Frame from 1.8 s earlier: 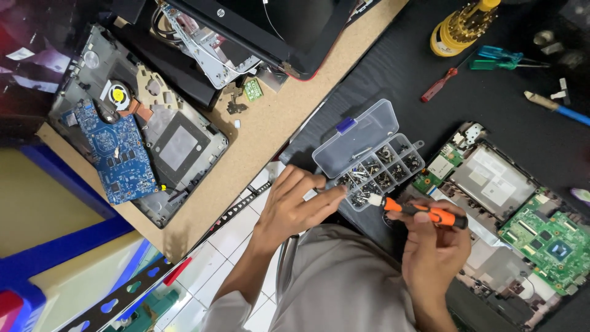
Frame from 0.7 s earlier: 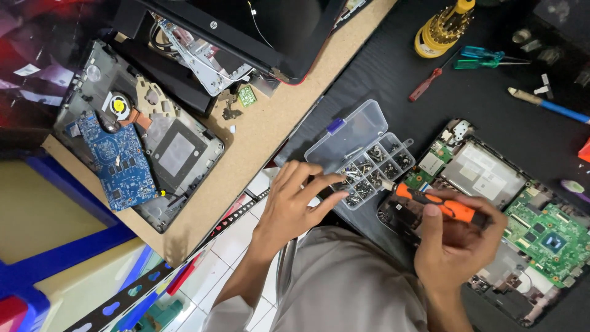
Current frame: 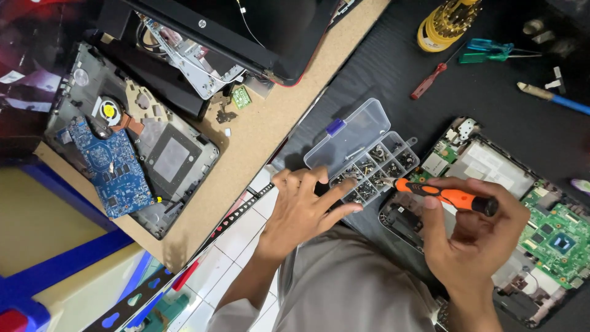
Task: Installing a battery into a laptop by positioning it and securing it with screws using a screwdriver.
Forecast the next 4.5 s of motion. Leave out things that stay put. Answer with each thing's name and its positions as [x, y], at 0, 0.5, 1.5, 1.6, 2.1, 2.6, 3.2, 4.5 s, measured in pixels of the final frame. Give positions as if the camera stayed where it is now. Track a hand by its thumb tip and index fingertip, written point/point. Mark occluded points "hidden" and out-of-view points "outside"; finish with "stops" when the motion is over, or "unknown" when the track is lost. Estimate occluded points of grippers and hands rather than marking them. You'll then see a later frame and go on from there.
orange and black screwdriver: [438, 194] [410, 184] [427, 168] [431, 167] [437, 175] [468, 201] [569, 331] outside
small screw: hidden hidden hidden hidden hidden [408, 228] [478, 308] [501, 327]
left hand: [363, 211]/[354, 182] [368, 202]/[350, 185] [366, 191]/[351, 177] [364, 187]/[355, 177] [363, 183]/[362, 184] [407, 230]/[404, 224] [475, 307]/[465, 298] [501, 329]/[491, 323]
right hand: [431, 196]/[473, 187] [405, 197]/[437, 159] [424, 173]/[479, 161] [430, 168]/[485, 159] [437, 176]/[490, 165] [483, 207]/[534, 190] outside outside

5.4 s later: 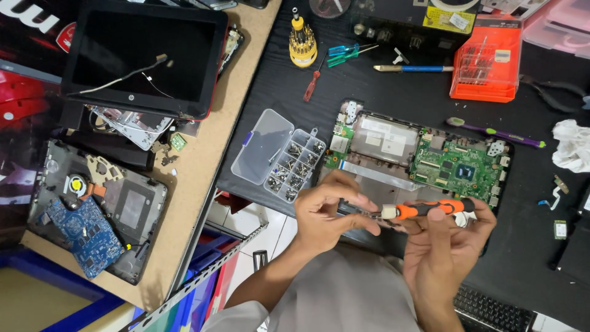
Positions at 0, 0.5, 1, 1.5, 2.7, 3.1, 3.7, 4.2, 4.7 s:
orange and black screwdriver: [424, 209] [428, 213] [445, 205] [386, 206] [355, 206] hidden hidden hidden hidden
small screw: [373, 215] [368, 214] [387, 204] hidden hidden hidden hidden hidden hidden
left hand: [380, 228]/[363, 200] [362, 213]/[362, 208] [336, 202]/[342, 191] [312, 213]/[345, 205] stops
right hand: [438, 213]/[466, 204] [437, 212]/[477, 210] [446, 207]/[511, 213] [386, 222]/[403, 193] [387, 218]/[345, 214] [386, 224]/[368, 226] [396, 225]/[376, 230] [374, 225]/[376, 237] [380, 228]/[367, 223]

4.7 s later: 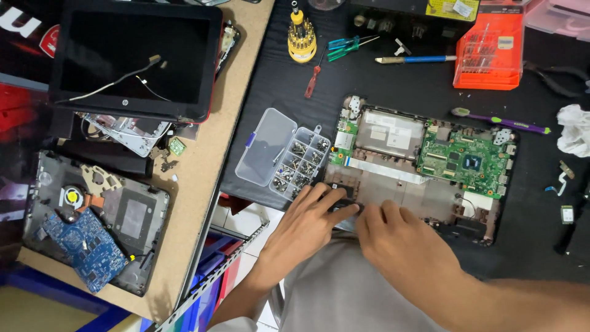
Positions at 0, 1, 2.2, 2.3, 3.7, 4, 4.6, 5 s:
left hand: [321, 217]/[355, 205] [326, 216]/[356, 205] [342, 201]/[359, 202] [345, 201]/[360, 203] stops
right hand: [392, 227]/[379, 221] [399, 227]/[390, 241] [400, 230]/[372, 212] [396, 225]/[369, 209] [403, 215]/[406, 208] [393, 215]/[403, 214] [403, 222]/[369, 212] [388, 229]/[366, 192]

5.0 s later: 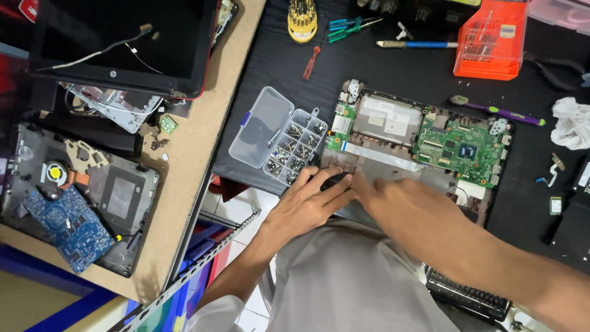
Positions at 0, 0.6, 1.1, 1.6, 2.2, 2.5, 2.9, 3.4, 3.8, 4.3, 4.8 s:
orange and black screwdriver: hidden hidden [416, 199] [405, 198] [410, 147] [384, 144] [370, 137] [331, 94] [309, 96] [327, 91] [337, 96]
left hand: [340, 186]/[349, 190] [342, 188]/[347, 191] [356, 210]/[352, 189] [318, 197]/[318, 193] [265, 156]/[263, 154] [276, 154]/[265, 151] [273, 149]/[263, 149] [304, 151]/[289, 139] [304, 151]/[290, 140] [301, 130]/[290, 117] [305, 117]/[300, 112]
right hand: [378, 212]/[358, 175] [412, 207]/[371, 186] [414, 212]/[407, 191] [397, 206]/[399, 190] [407, 145]/[428, 146] [379, 140]/[400, 144] [363, 138]/[386, 133] [334, 104]/[360, 80] [312, 109]/[319, 89] [328, 97]/[361, 80] [339, 102]/[372, 85]

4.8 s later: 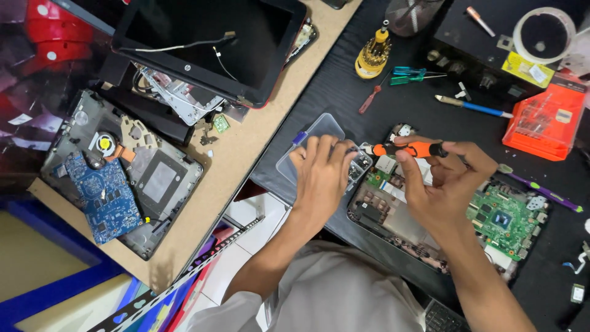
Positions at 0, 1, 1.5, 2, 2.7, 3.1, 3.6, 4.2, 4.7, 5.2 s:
orange and black screwdriver: [404, 149] [515, 316] [515, 318] [505, 289] [433, 247] [426, 244] [411, 242] hidden hidden hidden
small screw: [354, 148] [427, 259] [440, 266] [441, 260] [395, 238] [396, 235] hidden hidden hidden hidden
left hand: [355, 153]/[351, 147] [427, 261]/[429, 252] [442, 270]/[441, 264] [441, 268]/[448, 257] [380, 238]/[388, 234] [383, 235]/[385, 237] [380, 233]/[369, 239] [382, 232]/[374, 235] [386, 233]/[374, 235] [384, 232]/[381, 234]
right hand: [402, 154]/[445, 151] [527, 309]/[500, 311] outside/[506, 317] [531, 300]/[574, 317] [425, 258]/[461, 251] [419, 253]/[449, 252] [432, 252]/[393, 233] [410, 254]/[398, 264] [416, 249]/[403, 261] [403, 282]/[406, 257]

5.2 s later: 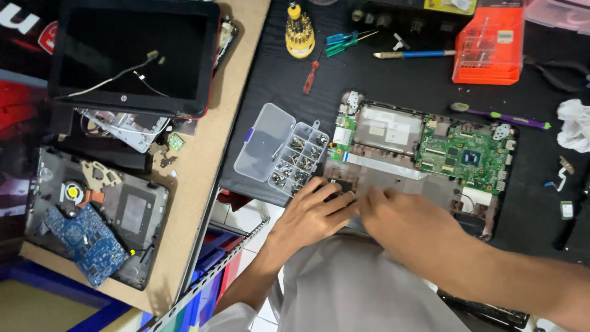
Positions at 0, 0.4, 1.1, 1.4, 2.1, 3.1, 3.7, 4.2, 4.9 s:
orange and black screwdriver: hidden hidden [366, 207] [374, 206] [336, 148] [289, 155] [311, 134] [346, 134] [470, 203]
small screw: hidden hidden hidden hidden hidden hidden hidden [301, 165] [391, 194]
left hand: [353, 204]/[350, 207] [350, 204]/[346, 209] [353, 203]/[348, 208] [348, 200]/[345, 207] [292, 193]/[271, 187] [294, 189]/[273, 185] [277, 166]/[271, 162] [297, 173]/[287, 159] [383, 186]/[385, 188]
right hand: [390, 248]/[385, 223] [402, 226]/[371, 214] [419, 224]/[389, 222] [417, 226]/[391, 217] [333, 148]/[338, 146] [288, 164]/[293, 155] [309, 135]/[305, 133] [351, 131]/[344, 131] [499, 209]/[484, 193]

